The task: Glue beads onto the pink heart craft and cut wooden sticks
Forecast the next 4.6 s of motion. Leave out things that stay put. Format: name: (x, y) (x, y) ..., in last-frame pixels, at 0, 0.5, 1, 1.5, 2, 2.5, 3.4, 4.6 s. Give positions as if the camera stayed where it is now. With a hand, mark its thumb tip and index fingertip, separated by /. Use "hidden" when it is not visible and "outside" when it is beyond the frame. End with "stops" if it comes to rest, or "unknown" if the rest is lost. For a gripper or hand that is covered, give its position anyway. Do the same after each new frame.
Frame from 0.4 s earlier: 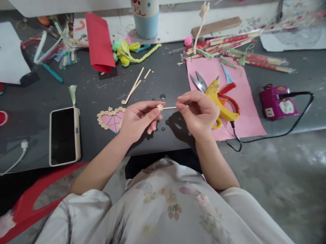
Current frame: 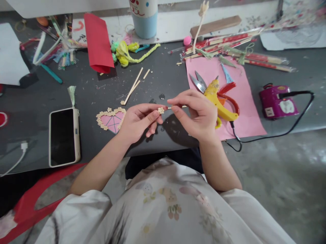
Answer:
left hand: (162, 111)/(165, 108) (165, 114)/(167, 114) (165, 115)/(169, 115) (165, 113)/(165, 115) (166, 113)/(167, 112) stops
right hand: (175, 107)/(168, 103) (171, 112)/(167, 115) (191, 92)/(189, 97) (169, 112)/(165, 113) (168, 114)/(166, 115) (175, 107)/(172, 110) (169, 115)/(165, 114) (172, 114)/(170, 116)

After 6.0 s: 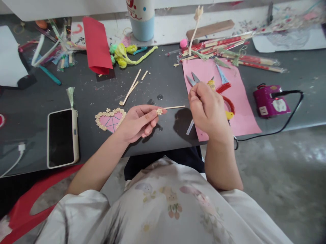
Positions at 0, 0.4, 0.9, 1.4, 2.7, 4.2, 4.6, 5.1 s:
small wooden bead flower: (159, 111) (155, 107) (159, 110) (162, 113) (162, 114) (160, 111) stops
left hand: (161, 112)/(165, 112) (159, 108)/(157, 105) (162, 114)/(160, 107) (166, 118)/(164, 111) (165, 117)/(166, 111) (161, 111)/(161, 114) (159, 110)/(160, 115) (162, 111)/(160, 111)
right hand: (191, 97)/(189, 103) (184, 104)/(184, 112) (175, 114)/(175, 116) (169, 113)/(164, 112) (204, 88)/(203, 95) (163, 112)/(160, 111) stops

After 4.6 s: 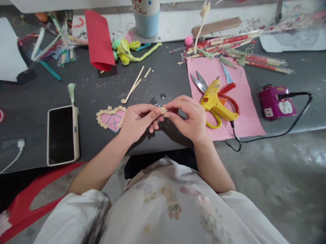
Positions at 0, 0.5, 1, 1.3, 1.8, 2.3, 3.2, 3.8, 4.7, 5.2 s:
small wooden bead flower: (164, 110) (164, 110) (166, 110) (165, 111) (163, 114) (165, 110) (160, 107) (158, 104) stops
left hand: (164, 109)/(164, 114) (166, 110)/(163, 110) (166, 114)/(164, 109) (167, 113)/(164, 112) (165, 114)/(161, 116) (168, 114)/(165, 112) (162, 107)/(158, 111) (159, 105)/(156, 107) stops
right hand: (165, 113)/(163, 110) (168, 112)/(164, 110) (167, 114)/(165, 109) (166, 113)/(165, 110) (164, 115)/(161, 112) (167, 112)/(163, 108) (164, 114)/(164, 106) (169, 108)/(171, 103) (192, 96)/(187, 93) (191, 111)/(188, 110)

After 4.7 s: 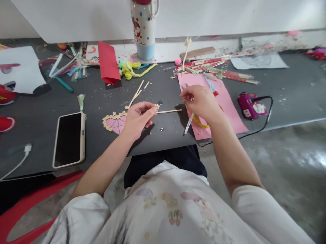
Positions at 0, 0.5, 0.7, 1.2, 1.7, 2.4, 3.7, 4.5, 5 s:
small wooden bead flower: (157, 107) (158, 106) (161, 108) (166, 125) (164, 131) (164, 135) (122, 140) (117, 135) (115, 133)
left hand: (158, 108)/(155, 110) (159, 108)/(157, 109) (163, 109)/(159, 110) (169, 129)/(164, 126) (168, 135)/(163, 131) (166, 137)/(161, 136) (122, 143)/(124, 141) (101, 144)/(108, 141) (101, 144)/(108, 141)
right hand: (184, 101)/(180, 99) (184, 112)/(182, 112) (178, 116)/(176, 114) (170, 127)/(166, 124) (166, 135)/(163, 131) (164, 135)/(160, 135) (125, 141)/(123, 140) (118, 134)/(120, 134) (116, 132)/(119, 134)

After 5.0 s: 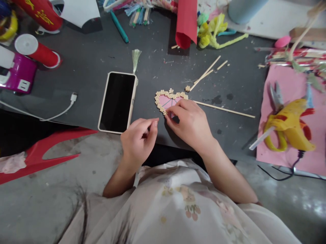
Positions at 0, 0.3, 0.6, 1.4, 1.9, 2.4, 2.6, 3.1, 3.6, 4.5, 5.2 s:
left hand: (156, 122)/(160, 121) (157, 123)/(160, 120) (157, 123)/(160, 120) (159, 124)/(162, 120) (155, 120)/(161, 111) (152, 107)/(155, 82) (153, 107)/(156, 83) (148, 109)/(150, 85) (151, 109)/(155, 87) (170, 119)/(178, 121) (167, 124)/(175, 128)
right hand: (170, 113)/(168, 115) (168, 113)/(168, 114) (168, 114)/(167, 115) (209, 115)/(201, 110) (217, 123)/(211, 118) (215, 125)/(210, 119) (216, 126)/(211, 120) (216, 127)/(211, 122) (215, 130)/(209, 124) (217, 132)/(210, 127) (214, 133)/(207, 128)

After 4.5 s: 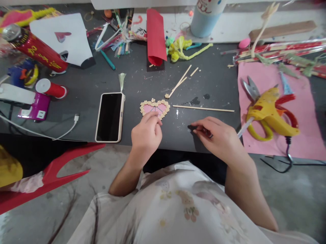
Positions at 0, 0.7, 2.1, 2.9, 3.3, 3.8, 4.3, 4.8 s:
left hand: (154, 125)/(162, 126) (152, 129)/(160, 132) (185, 149)/(192, 151) (203, 148)/(209, 151) (211, 144)/(216, 146) (216, 142)/(223, 139) (226, 146)/(235, 144) (222, 149)/(230, 147)
right hand: (198, 130)/(191, 127) (196, 132)/(190, 128) (222, 137)/(216, 135) (243, 140)/(236, 138) (245, 134)/(237, 132) (268, 144)/(264, 146) (290, 141)/(290, 133) (289, 136)/(292, 124)

